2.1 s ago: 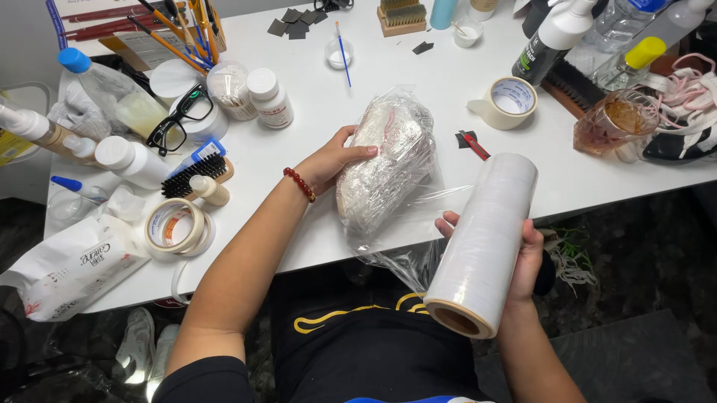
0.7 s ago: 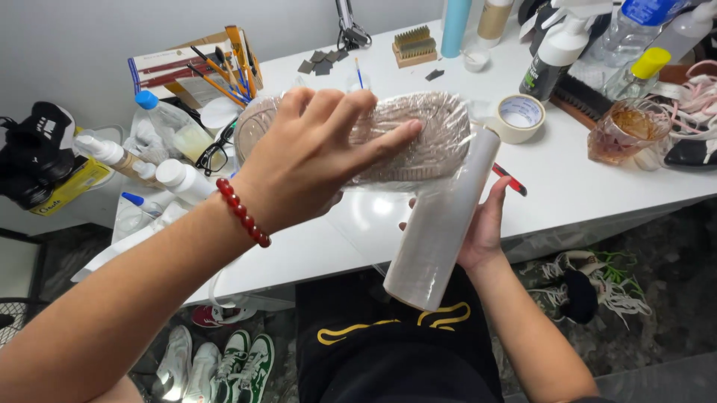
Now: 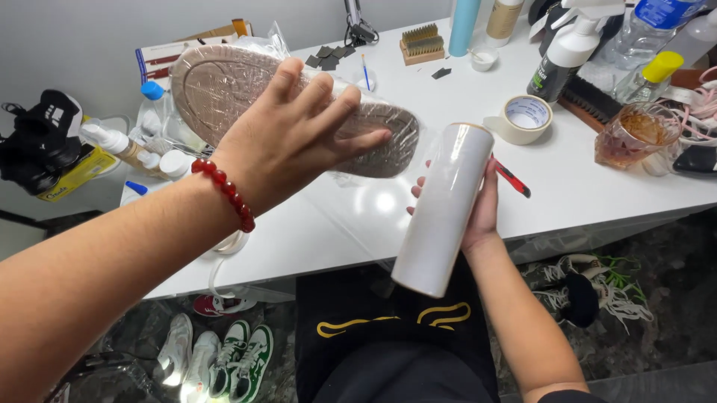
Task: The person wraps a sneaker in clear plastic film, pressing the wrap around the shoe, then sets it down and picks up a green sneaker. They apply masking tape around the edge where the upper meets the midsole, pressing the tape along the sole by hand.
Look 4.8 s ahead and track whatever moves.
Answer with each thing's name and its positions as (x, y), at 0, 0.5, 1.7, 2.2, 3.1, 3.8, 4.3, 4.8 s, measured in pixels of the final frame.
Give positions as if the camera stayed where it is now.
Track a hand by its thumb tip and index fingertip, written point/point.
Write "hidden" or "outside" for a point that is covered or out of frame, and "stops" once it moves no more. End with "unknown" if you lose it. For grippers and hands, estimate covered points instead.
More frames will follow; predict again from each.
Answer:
sneaker wrapped in clear film: (294, 110) (322, 147) (321, 158) (319, 161) (314, 170) (313, 171) (322, 160) (328, 146)
roll of clear plastic film: (444, 209) (464, 173) (436, 167) stops
red utility knife: (512, 178) hidden (495, 157) (480, 147) (401, 160) (398, 162) (401, 151) (401, 150)
left hand: (333, 140)/(391, 129) (340, 157)/(383, 145) (345, 173)/(380, 155) (341, 177)/(377, 157) (323, 186)/(367, 158) (330, 181)/(367, 158) (351, 177)/(379, 162) (361, 194)/(377, 168)
right hand: (503, 160)/(432, 160) (477, 132)/(454, 144) (506, 178)/(512, 166) (480, 175)/(493, 151) (420, 169)/(420, 162) (417, 177)/(420, 172) (425, 166)/(425, 157) (421, 173)/(420, 156)

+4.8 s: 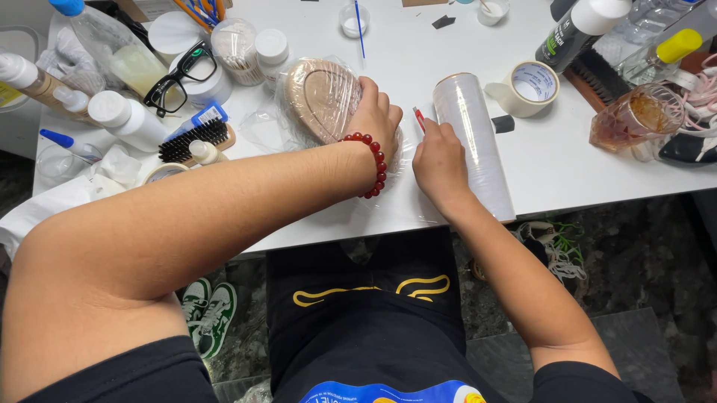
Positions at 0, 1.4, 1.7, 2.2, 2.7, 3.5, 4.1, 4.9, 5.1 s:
sneaker wrapped in clear film: (325, 103) (348, 99) (344, 97) (350, 98) (315, 100) (299, 104) (235, 109) (239, 60) (259, 77)
roll of clear plastic film: (474, 146) (474, 146) (474, 146) (474, 146) (463, 153) (465, 152) (474, 129) (449, 149) (449, 149)
red utility knife: (420, 120) hidden (409, 221) (491, 190) (499, 165) (500, 161) (508, 126) (500, 193) (500, 193)
left hand: (361, 163)/(378, 133) (367, 190)/(392, 140) (370, 191)/(395, 140) (365, 188)/(392, 140) (334, 170)/(360, 135) (328, 190)/(350, 140) (268, 173)/(290, 141) (284, 175)/(289, 134) (320, 176)/(314, 140)
right hand: (425, 141)/(425, 122) (414, 210)/(414, 200) (417, 257)/(418, 225) (483, 218)/(478, 188) (459, 198)/(477, 165) (454, 187)/(473, 155) (460, 161)/(481, 128) (418, 177)/(427, 135) (322, 174)/(329, 112)

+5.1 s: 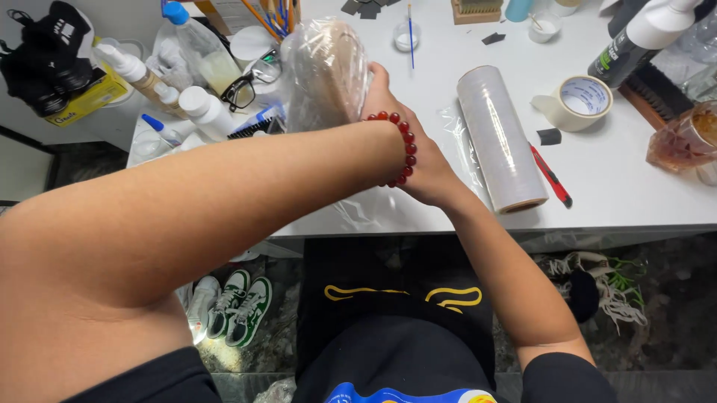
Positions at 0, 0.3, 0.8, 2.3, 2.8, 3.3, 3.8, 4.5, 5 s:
sneaker wrapped in clear film: (325, 76) (360, 80) (404, 112) (372, 124) (333, 119) (341, 133) (349, 162) (348, 198) (357, 213)
left hand: (366, 171)/(364, 138) (418, 154)/(421, 126) (322, 182)/(265, 105) (279, 223)/(270, 142) (334, 217)/(288, 169) (353, 236)/(299, 192) (389, 277)/(329, 221) (320, 280)/(331, 193) (345, 291)/(327, 201)
right hand: (370, 168)/(382, 113) (372, 167)/(377, 120) (401, 171)/(409, 117) (376, 189)/(379, 143) (361, 181)/(398, 152) (379, 250)/(386, 182) (423, 279)/(436, 163) (419, 260)/(450, 160) (393, 167)/(399, 151)

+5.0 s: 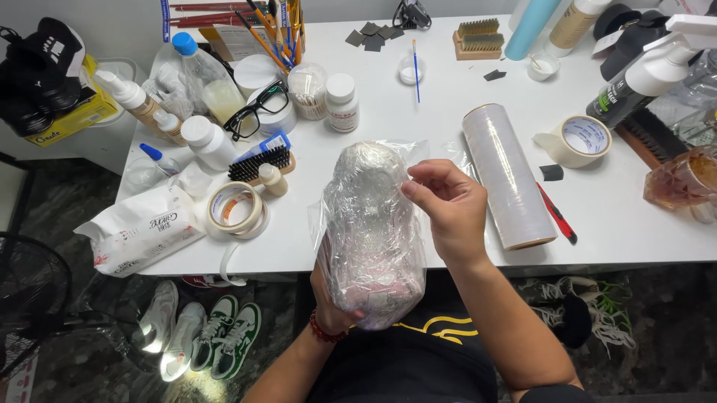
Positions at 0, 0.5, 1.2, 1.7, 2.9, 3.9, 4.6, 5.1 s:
sneaker wrapped in clear film: (373, 233) (379, 241) (375, 239) (377, 259) (424, 263) (424, 264) (419, 275) (409, 310)
left hand: (365, 311)/(341, 222) (383, 317)/(350, 229) (361, 319)/(347, 232) (346, 324)/(361, 242) (412, 345)/(382, 238) (394, 245)/(398, 222) (403, 260)/(395, 195) (394, 314)/(395, 226)
right hand: (408, 188)/(413, 173) (427, 151)/(425, 155) (418, 184)/(427, 177) (437, 181)/(446, 171) (476, 191)/(424, 184) (485, 189)/(439, 189) (463, 194)/(428, 195) (461, 246)/(419, 233)

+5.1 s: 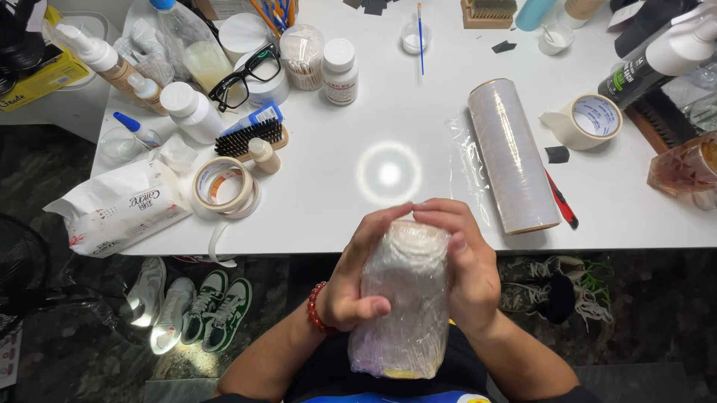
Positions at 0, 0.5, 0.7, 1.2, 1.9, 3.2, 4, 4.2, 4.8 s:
sneaker wrapped in clear film: (403, 300) (408, 321) (407, 315) (378, 280) (353, 218) (393, 175) (327, 200) (289, 223) (217, 371)
left hand: (388, 304)/(393, 210) (403, 343)/(410, 270) (397, 331)/(399, 252) (356, 252)/(364, 181) (284, 178)/(332, 154) (265, 206)/(286, 150) (212, 218)/(241, 173) (164, 251)/(190, 197) outside/(135, 358)
right hand: (464, 235)/(419, 217) (473, 317)/(436, 282) (484, 315)/(437, 264) (479, 230)/(427, 174) (444, 243)/(406, 199) (520, 181)/(488, 149) (416, 260)/(419, 202) (364, 282)/(394, 223) (302, 366)/(267, 303)

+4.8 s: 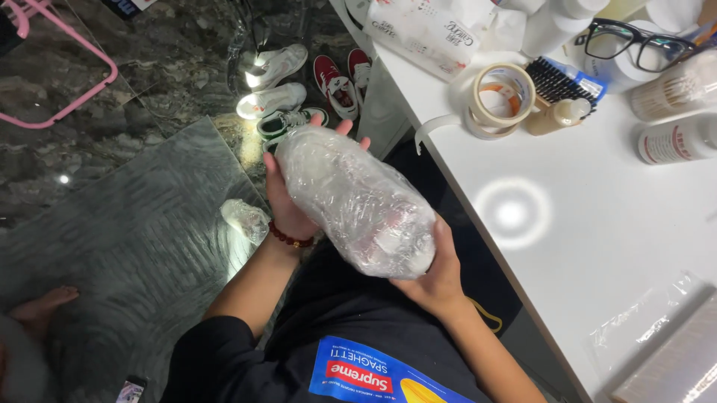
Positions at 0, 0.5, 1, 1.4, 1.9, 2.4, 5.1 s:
sneaker wrapped in clear film: (355, 201) (301, 198) (289, 195) (273, 118) (250, 149) (283, 185) (211, 188)
green and white sneaker: (296, 144) (296, 144) (296, 144) (296, 144) (296, 144) (296, 144) (302, 188)
left hand: (259, 154)/(323, 115) (207, 169)/(258, 130) (195, 168)/(270, 134) (215, 154)/(266, 126) (242, 167)/(265, 149) (283, 198)/(272, 187) (292, 195)/(287, 193)
right hand: (385, 270)/(442, 216) (348, 267)/(376, 185) (344, 254)/(359, 185) (310, 201)/(353, 121) (284, 227)/(281, 153) (293, 226)/(288, 167) (487, 273)/(518, 239)

